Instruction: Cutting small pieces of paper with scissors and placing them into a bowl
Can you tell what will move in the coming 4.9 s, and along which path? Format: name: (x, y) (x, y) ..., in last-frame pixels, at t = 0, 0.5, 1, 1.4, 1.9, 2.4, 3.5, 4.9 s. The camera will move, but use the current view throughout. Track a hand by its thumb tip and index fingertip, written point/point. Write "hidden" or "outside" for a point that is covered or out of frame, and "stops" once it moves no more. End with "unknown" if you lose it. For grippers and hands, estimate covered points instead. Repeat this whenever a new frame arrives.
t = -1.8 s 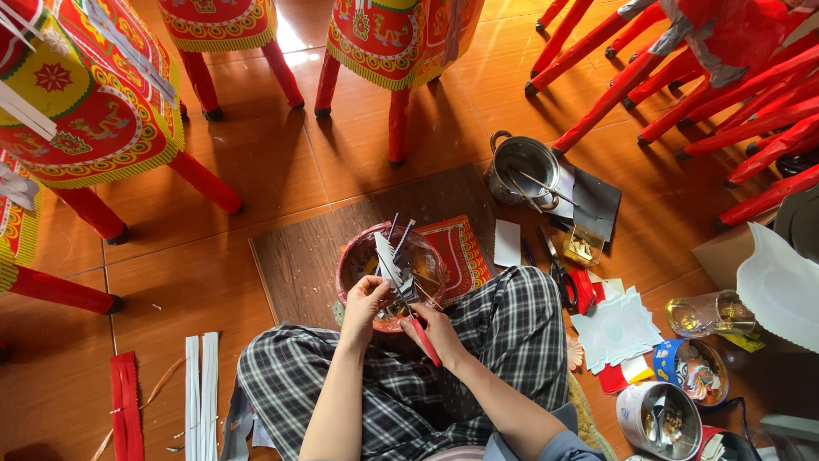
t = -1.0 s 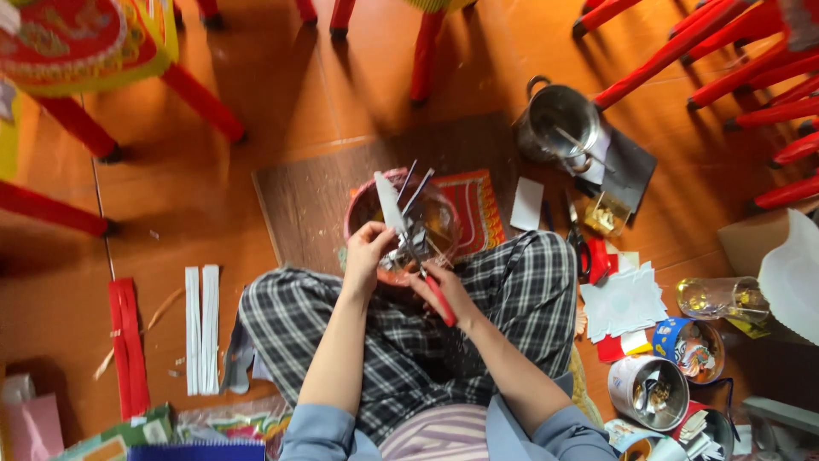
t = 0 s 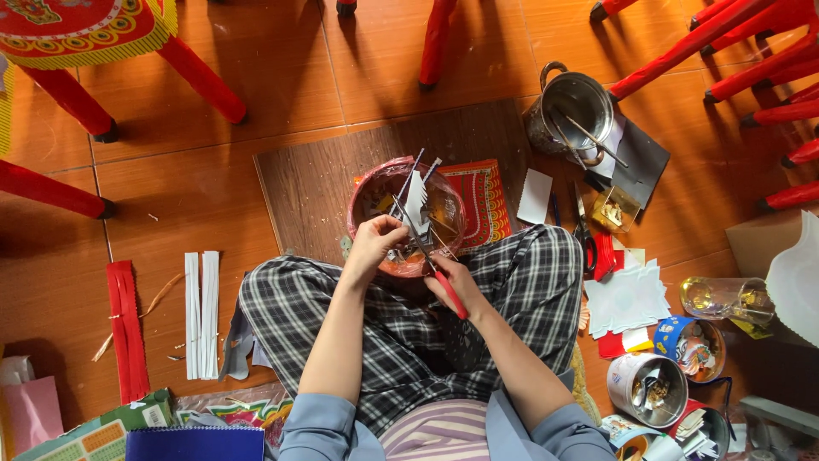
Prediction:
right hand: (423, 285)/(416, 271) (413, 271)/(414, 256) (420, 275)/(416, 261) (424, 277)/(418, 257) (425, 272)/(419, 256) (426, 274)/(420, 260) (426, 272)/(421, 265) (413, 275)/(412, 264)

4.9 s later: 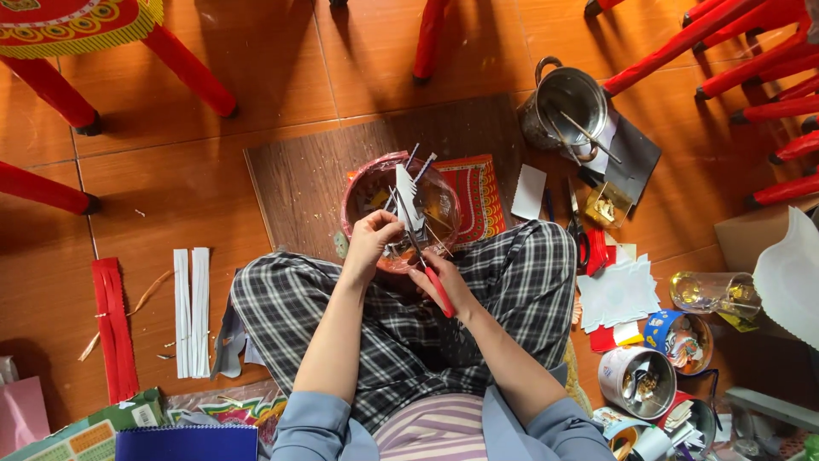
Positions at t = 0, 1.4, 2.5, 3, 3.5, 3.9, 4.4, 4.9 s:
red-handled scissors: (424, 261) (446, 211) (431, 227) (435, 236) (418, 252) (423, 257) stops
white fringed paper cutout: (406, 195) (421, 197) (388, 203) (375, 191) (395, 211) (403, 215) (400, 212) (405, 217)
left hand: (406, 224)/(401, 225) (415, 225)/(415, 219) (391, 202)/(385, 202) (373, 197)/(364, 199) (394, 210)/(382, 209) (404, 214)/(394, 213) (399, 214)/(395, 213) (405, 221)/(400, 217)
right hand: (409, 272)/(407, 261) (420, 230)/(432, 206) (426, 241)/(425, 215) (421, 253)/(425, 231) (402, 263)/(400, 247) (418, 269)/(411, 260) (410, 267)/(405, 258) (424, 274)/(414, 262)

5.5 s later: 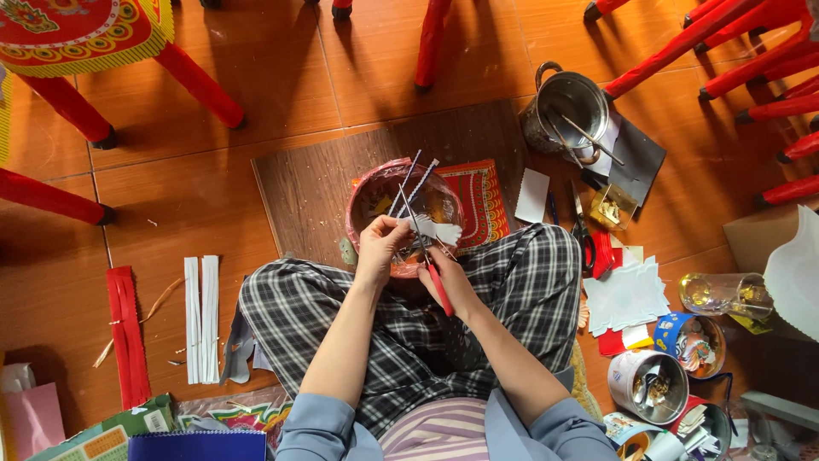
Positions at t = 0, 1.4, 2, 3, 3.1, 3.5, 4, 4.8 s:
red-handled scissors: (426, 259) (434, 267) (447, 264) (439, 271) (441, 271) (441, 235) (440, 209) (437, 207)
white fringed paper cutout: (433, 229) (411, 216) (391, 244) (388, 261) (390, 260) (388, 247) (392, 247) (409, 231)
left hand: (408, 222)/(404, 226) (399, 214)/(393, 213) (400, 214)/(395, 212) (415, 245)/(417, 242) (415, 246)/(418, 242) (400, 210)/(403, 216) (399, 218)/(406, 211) (413, 223)/(404, 199)
right hand: (419, 271)/(415, 255) (428, 287)/(425, 271) (440, 286)/(438, 274) (430, 285)/(432, 270) (437, 284)/(437, 271) (441, 251)/(444, 235) (446, 235)/(453, 211) (417, 242)/(412, 234)

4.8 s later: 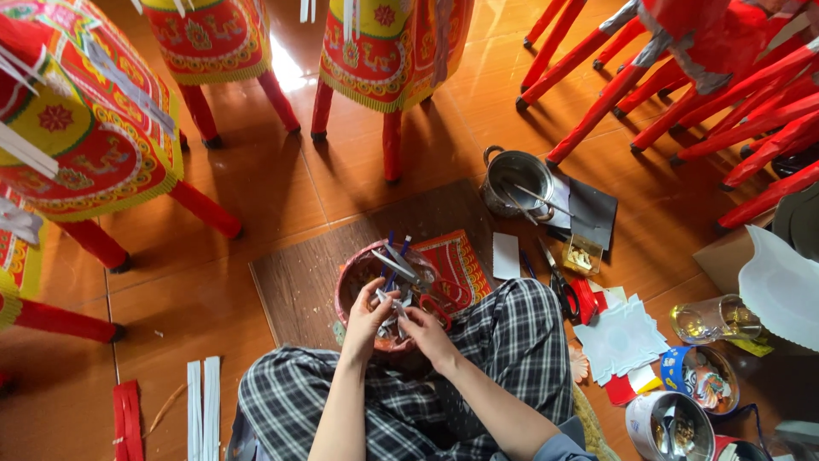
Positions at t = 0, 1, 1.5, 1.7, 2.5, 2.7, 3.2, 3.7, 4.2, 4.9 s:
white fringed paper cutout: (390, 307) (388, 305) (404, 309) (407, 308) (422, 302) (399, 319) (436, 289) (682, 425) (673, 427) (660, 430)
left hand: (392, 299)/(382, 279) (393, 305)/(396, 298) (402, 320)/(402, 318) (405, 321)/(403, 321) (388, 313)/(390, 297) (405, 325)/(403, 312) (394, 309)/(393, 298) (371, 306)/(370, 302) (368, 303)/(367, 299) (372, 307)/(375, 302)
right hand: (399, 317)/(395, 310) (395, 307)/(390, 293) (409, 288)/(410, 287) (417, 287)/(418, 289) (435, 287)/(436, 286) (408, 308)/(411, 304) (444, 311)/(444, 303) (682, 442)/(691, 441) (659, 438)/(659, 436) (522, 271)/(521, 265)

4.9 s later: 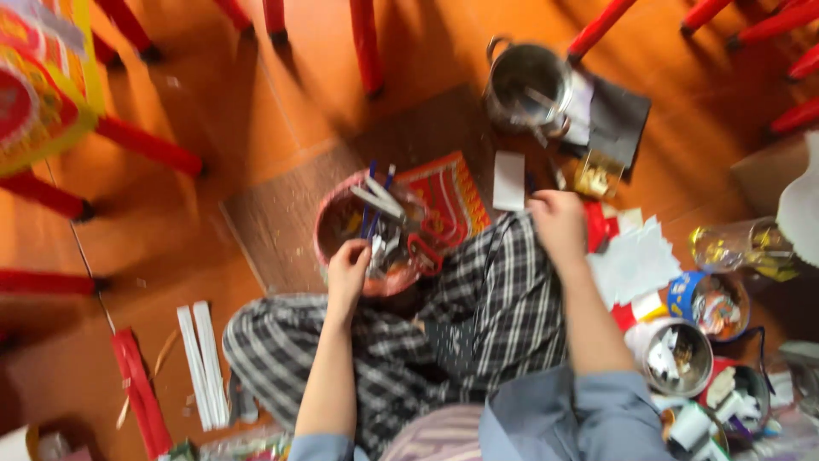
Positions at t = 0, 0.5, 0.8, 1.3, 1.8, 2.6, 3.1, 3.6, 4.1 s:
white rectangular paper piece: (509, 181) (502, 182) (499, 180) (457, 210) (382, 258) (379, 273) (398, 291) (400, 305) (408, 287)
left hand: (367, 252)/(370, 246) (371, 244)/(373, 239) (371, 246)/(375, 243) (395, 262)/(399, 242) (358, 261)/(358, 265) (360, 277)/(364, 272) (377, 321)/(382, 310) (405, 304)/(409, 311) (411, 287)/(411, 300)
right hand: (534, 205)/(533, 197) (514, 180)/(520, 167) (508, 181)/(526, 161) (459, 222)/(466, 205) (406, 255)/(402, 251) (400, 272)/(396, 269) (428, 273)/(414, 284) (422, 274)/(412, 296) (399, 271)/(403, 276)

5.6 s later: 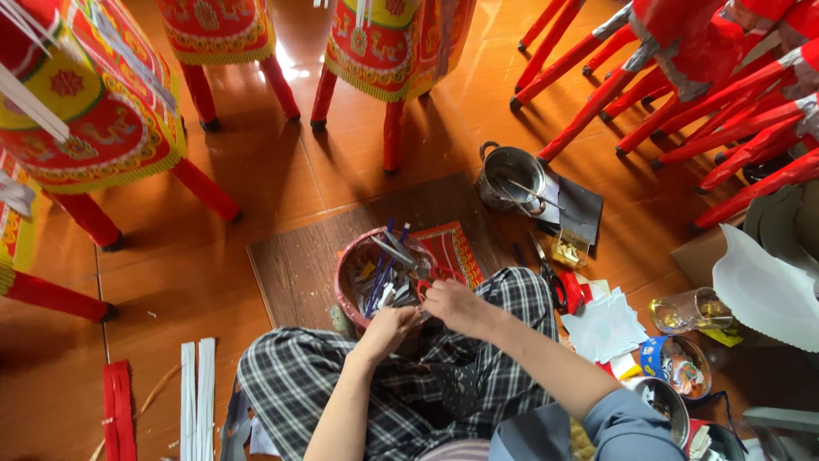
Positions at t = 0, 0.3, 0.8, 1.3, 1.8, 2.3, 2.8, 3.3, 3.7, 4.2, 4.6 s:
red-handled scissors: (418, 268) (418, 268) (418, 268) (418, 268) (406, 270) (390, 323) (384, 313) (396, 318) (393, 316) (390, 297) (385, 298)
white rectangular paper piece: (421, 309) (425, 310) (438, 259) (365, 275) (346, 271) (338, 271) (357, 271) (365, 274) (363, 274) (368, 290) (365, 286)
left hand: (419, 317)/(412, 326) (415, 316)/(407, 326) (371, 293)/(382, 287) (371, 276)/(369, 274) (360, 278)/(357, 279) (354, 274)/(352, 278) (371, 280)/(368, 286) (378, 281)/(375, 284) (377, 276)/(375, 276) (387, 284)/(385, 289) (386, 284)/(383, 289)
right hand: (433, 305)/(440, 314) (443, 290)/(452, 301) (451, 266)/(452, 265) (411, 296)/(408, 292) (434, 296)/(427, 267) (390, 334)/(391, 327) (383, 326)/(386, 322) (404, 339)/(396, 329) (404, 340)/(396, 331) (380, 314)/(375, 305) (383, 315)/(380, 310)

